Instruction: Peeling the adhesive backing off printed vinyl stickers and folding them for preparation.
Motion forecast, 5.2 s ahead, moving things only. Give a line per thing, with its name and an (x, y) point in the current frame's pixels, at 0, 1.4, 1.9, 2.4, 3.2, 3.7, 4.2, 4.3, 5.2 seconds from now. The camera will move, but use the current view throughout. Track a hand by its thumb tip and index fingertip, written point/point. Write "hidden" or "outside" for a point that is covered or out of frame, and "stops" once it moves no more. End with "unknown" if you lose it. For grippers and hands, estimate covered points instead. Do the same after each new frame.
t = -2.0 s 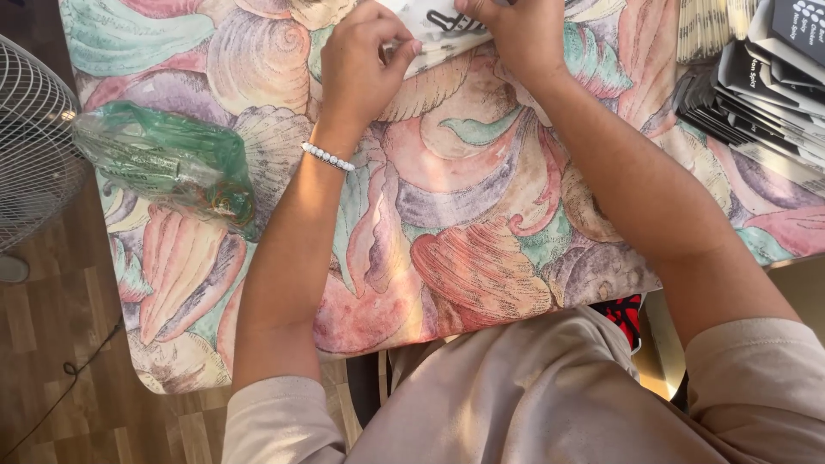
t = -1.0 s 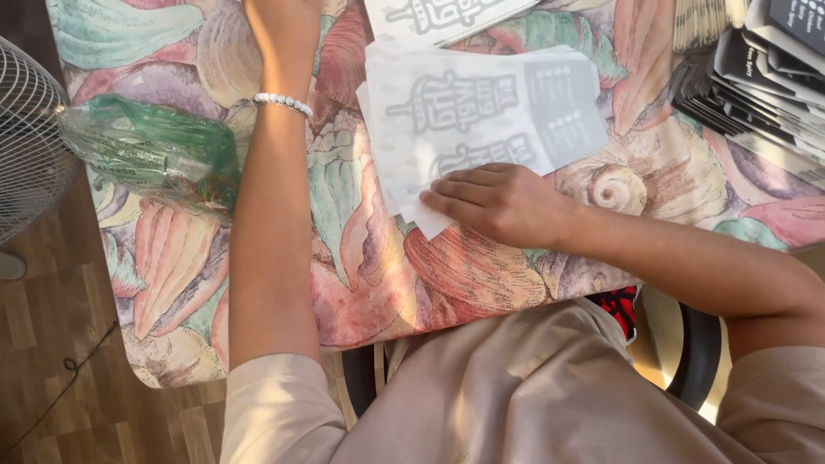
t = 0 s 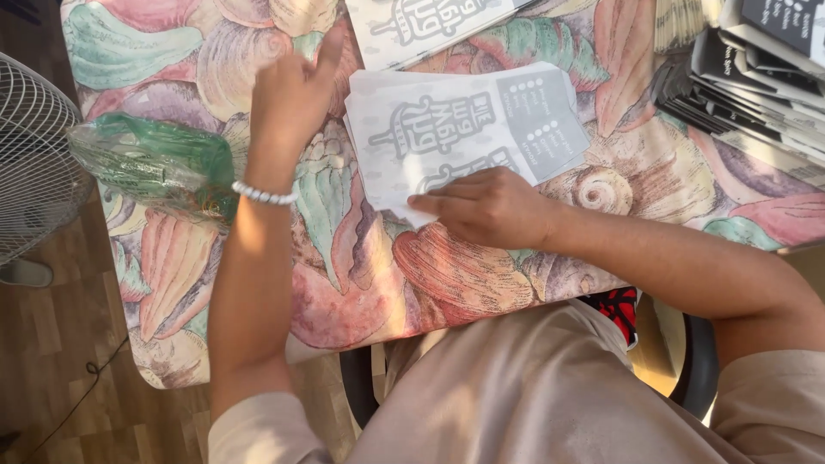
bunch of printed shawarma wrapper sheets: (464, 139) (449, 67) (457, 79) (458, 77) (461, 79) (459, 64) (461, 72) (459, 60) (460, 67)
left hand: (342, 33)/(318, 98) (371, 96)/(380, 86) (375, 96)/(386, 85) (367, 94)/(368, 82) (367, 89)/(375, 76) (368, 97)/(365, 81) (368, 94)/(359, 80) (368, 95)/(370, 84) (369, 93)/(368, 86)
right hand: (438, 210)/(413, 203) (537, 48)/(550, 17) (547, 41)/(561, 5) (538, 48)/(565, 14) (539, 46)/(556, 18) (540, 43)/(555, 19) (541, 58)/(556, 23) (536, 49)/(558, 12) (535, 50)/(557, 9)

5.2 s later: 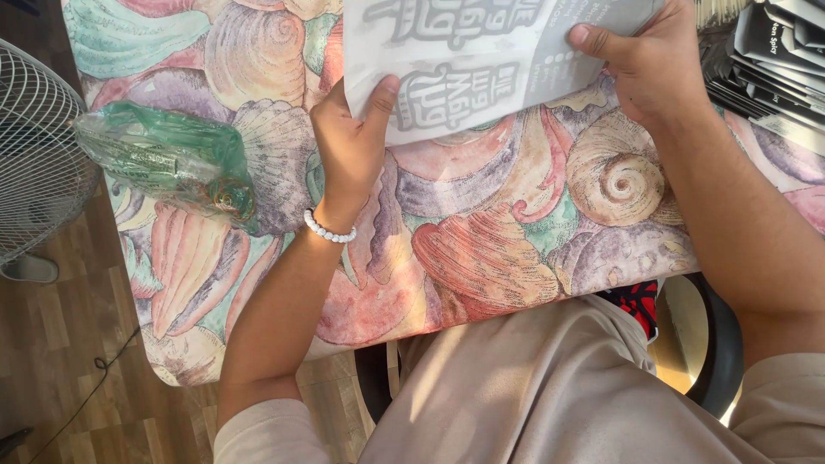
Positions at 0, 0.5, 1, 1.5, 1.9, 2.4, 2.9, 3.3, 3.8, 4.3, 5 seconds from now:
bunch of printed shawarma wrapper sheets: (487, 52) (491, 58) (484, 43) (480, 42) (484, 50) (492, 57) (477, 47) (490, 45) (472, 44) (509, 149) (489, 178)
left hand: (392, 81)/(389, 73) (396, 92)/(403, 97) (403, 85)/(404, 72) (398, 86)/(404, 76) (408, 90)/(408, 69) (400, 82)/(407, 96) (382, 75)/(378, 124) (392, 84)/(404, 70) (387, 86)/(403, 91) (400, 194)/(409, 170) (390, 105)/(396, 101)
right hand: (566, 33)/outside (560, 38)/outside (567, 45)/outside (553, 42)/outside (554, 41)/outside (562, 31)/outside (572, 29)/outside (572, 33)/(595, 1) unknown

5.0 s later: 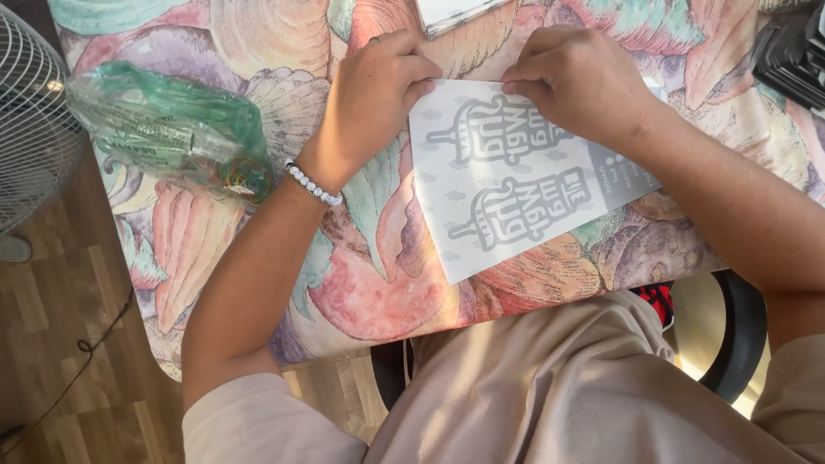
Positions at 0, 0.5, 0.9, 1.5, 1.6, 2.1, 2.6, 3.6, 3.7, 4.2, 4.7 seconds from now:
left hand: (427, 81)/(435, 76) (426, 83)/(433, 84) (411, 86)/(427, 87) (435, 87)/(438, 89) (429, 90)/(436, 93) (432, 84)/(431, 95) (387, 91)/(372, 102) (446, 126)/(485, 79) (439, 122)/(497, 81) (447, 119)/(503, 87) (447, 119)/(505, 88)
right hand: (509, 80)/(503, 81) (524, 79)/(508, 81) (529, 80)/(517, 90) (541, 97)/(501, 87) (544, 99)/(499, 89) (530, 92)/(458, 88) (519, 95)/(455, 86) (638, 89)/(576, 87) (628, 94)/(572, 88) (619, 90)/(530, 93) (655, 93)/(649, 107)

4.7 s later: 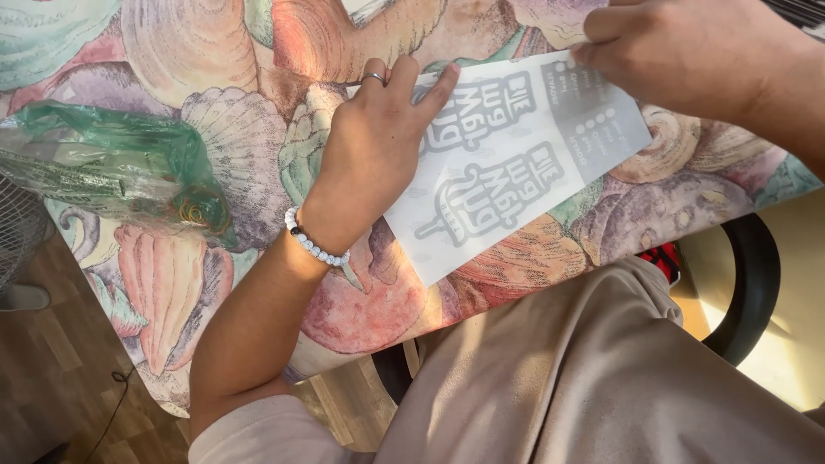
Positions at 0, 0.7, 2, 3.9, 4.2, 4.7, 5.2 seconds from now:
bunch of printed shawarma wrapper sheets: (503, 152) (483, 153) (481, 154) (538, 79) (534, 77) (572, 101) (563, 102)
left hand: (395, 114)/(451, 68) (384, 104)/(406, 72) (391, 107)/(434, 68) (385, 77)/(394, 66) (381, 89)/(391, 79) (421, 174)/(428, 171) (422, 178)/(430, 171)
right hand: (621, 41)/(617, 58) (568, 70)/(545, 59) (562, 67)/(549, 84) unknown

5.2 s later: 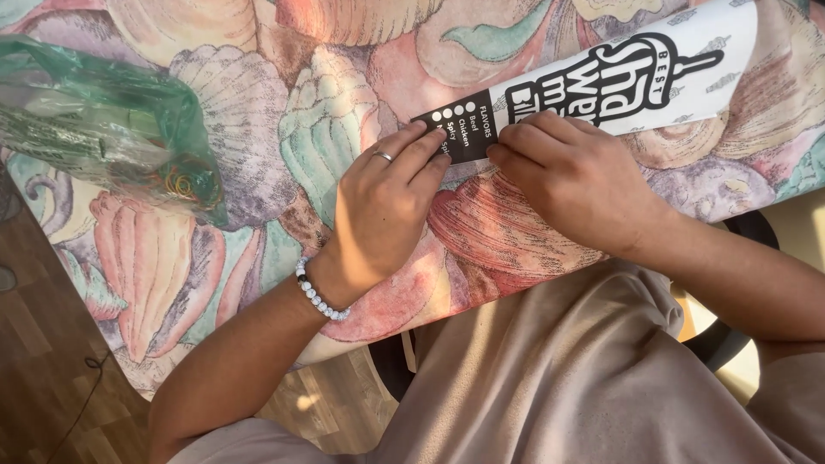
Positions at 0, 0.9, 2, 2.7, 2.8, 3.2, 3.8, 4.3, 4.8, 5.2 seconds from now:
bunch of printed shawarma wrapper sheets: (593, 88) (587, 90) (581, 90) (570, 94) (576, 89) (586, 97) (585, 94) (579, 85) (585, 90) (585, 95)
left hand: (436, 164)/(445, 157) (429, 161)/(436, 165) (421, 171)/(444, 162) (415, 172)/(447, 163) (413, 168)/(458, 155) (423, 169)/(484, 148) (429, 160)/(476, 143) (434, 166)/(479, 146) (439, 172)/(519, 136) (440, 157)/(482, 129)
right hand: (505, 155)/(498, 151) (585, 136)/(573, 138) (543, 117)/(526, 108) unknown

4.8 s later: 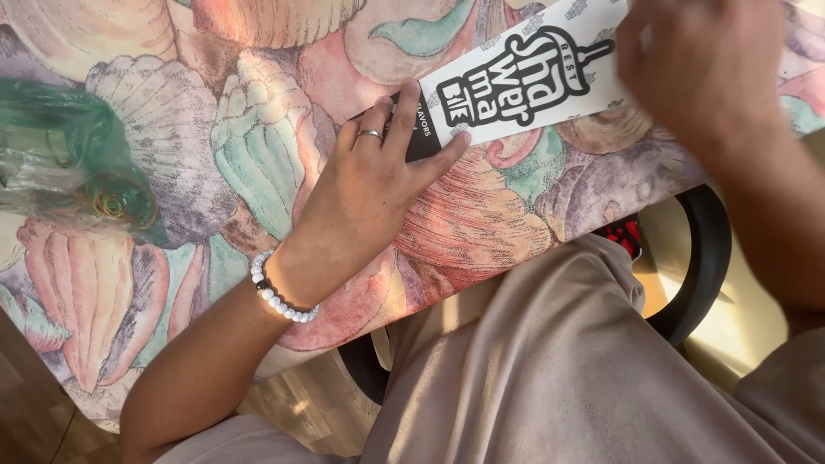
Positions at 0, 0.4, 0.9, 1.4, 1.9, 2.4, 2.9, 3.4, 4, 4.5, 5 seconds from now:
bunch of printed shawarma wrapper sheets: (518, 80) (519, 88) (515, 86) (530, 78) (501, 98) outside outside stops
left hand: (389, 171)/(465, 130) (386, 157)/(426, 125) (377, 161)/(414, 126) (420, 109)/(412, 83) (368, 123)/(369, 125) outside outside outside outside outside outside
right hand: (646, 27)/(631, 42) (603, 114)/(591, 122) (509, 64)/(457, 48) (572, 13)/outside outside/(722, 6) outside outside outside outside outside outside

